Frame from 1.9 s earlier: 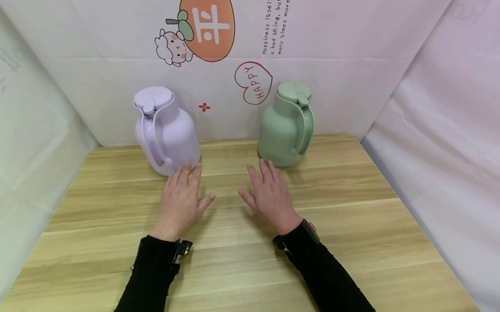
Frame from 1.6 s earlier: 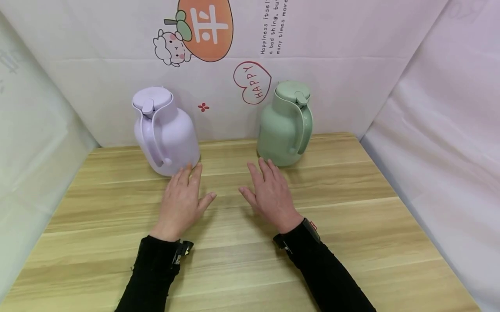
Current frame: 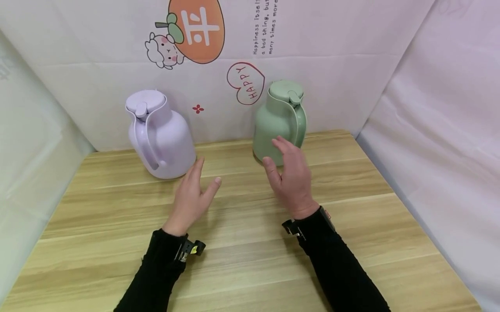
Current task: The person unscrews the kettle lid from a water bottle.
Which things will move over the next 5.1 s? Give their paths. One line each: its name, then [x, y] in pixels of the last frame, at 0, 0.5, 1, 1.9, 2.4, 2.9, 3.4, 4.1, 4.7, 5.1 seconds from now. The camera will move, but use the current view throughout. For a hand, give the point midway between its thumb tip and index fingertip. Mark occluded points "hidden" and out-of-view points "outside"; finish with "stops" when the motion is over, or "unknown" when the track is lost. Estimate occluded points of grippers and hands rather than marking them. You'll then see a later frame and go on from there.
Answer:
left hand: [215, 167] [217, 153] [224, 145] [239, 136] [246, 134] [252, 130] [257, 127] [261, 124] stops
right hand: [275, 149] [301, 134] [320, 123] [336, 115] [337, 118] [332, 117] [326, 117] [321, 115] [317, 115] [308, 118]

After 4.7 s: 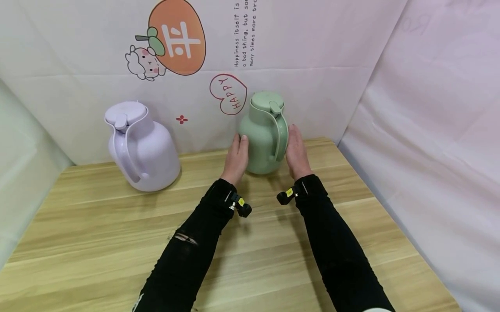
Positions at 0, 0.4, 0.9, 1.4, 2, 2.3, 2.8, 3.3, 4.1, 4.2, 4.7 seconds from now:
green thermos kettle: [263, 140] [263, 140] [262, 140] [260, 142] [257, 146] [255, 147] [254, 150] [253, 152] [249, 156] [248, 157] [245, 159]
green kettle lid: [267, 101] [267, 102] [266, 102] [264, 104] [261, 107] [260, 108] [257, 110] [255, 112] [250, 115] [250, 116] [247, 118]
left hand: [245, 133] [246, 133] [244, 134] [241, 135] [236, 137] [235, 138] [237, 141] [232, 142] unknown
right hand: [298, 123] [289, 126] [290, 127] [287, 134] [285, 136] [284, 139] [285, 138] [284, 139] [281, 143] stops

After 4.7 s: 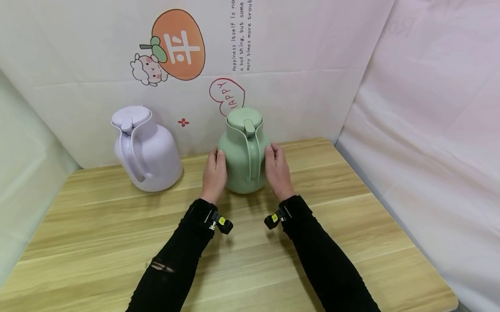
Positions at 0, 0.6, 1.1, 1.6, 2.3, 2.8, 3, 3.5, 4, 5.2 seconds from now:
green thermos kettle: [244, 157] [240, 160] [238, 164] [237, 166] [235, 168] stops
green kettle lid: [245, 119] [240, 122] [238, 125] [237, 127] [234, 129] stops
left hand: [223, 146] [219, 150] [216, 152] [215, 154] [213, 157] unknown
right hand: [274, 144] [270, 148] [268, 151] [267, 153] stops

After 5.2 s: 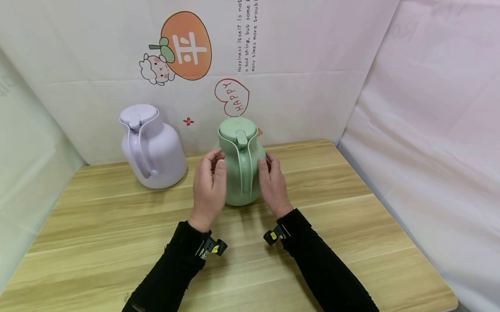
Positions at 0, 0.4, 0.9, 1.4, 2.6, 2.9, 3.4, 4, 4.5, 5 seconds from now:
left hand: [226, 154] [241, 161] [249, 163] [256, 166] [259, 167] stops

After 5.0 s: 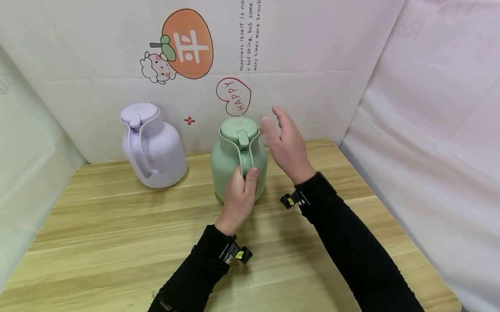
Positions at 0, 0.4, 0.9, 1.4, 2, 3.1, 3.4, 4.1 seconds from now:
right hand: [273, 112] [240, 113] [227, 122] [227, 124] [230, 127] [232, 128] stops

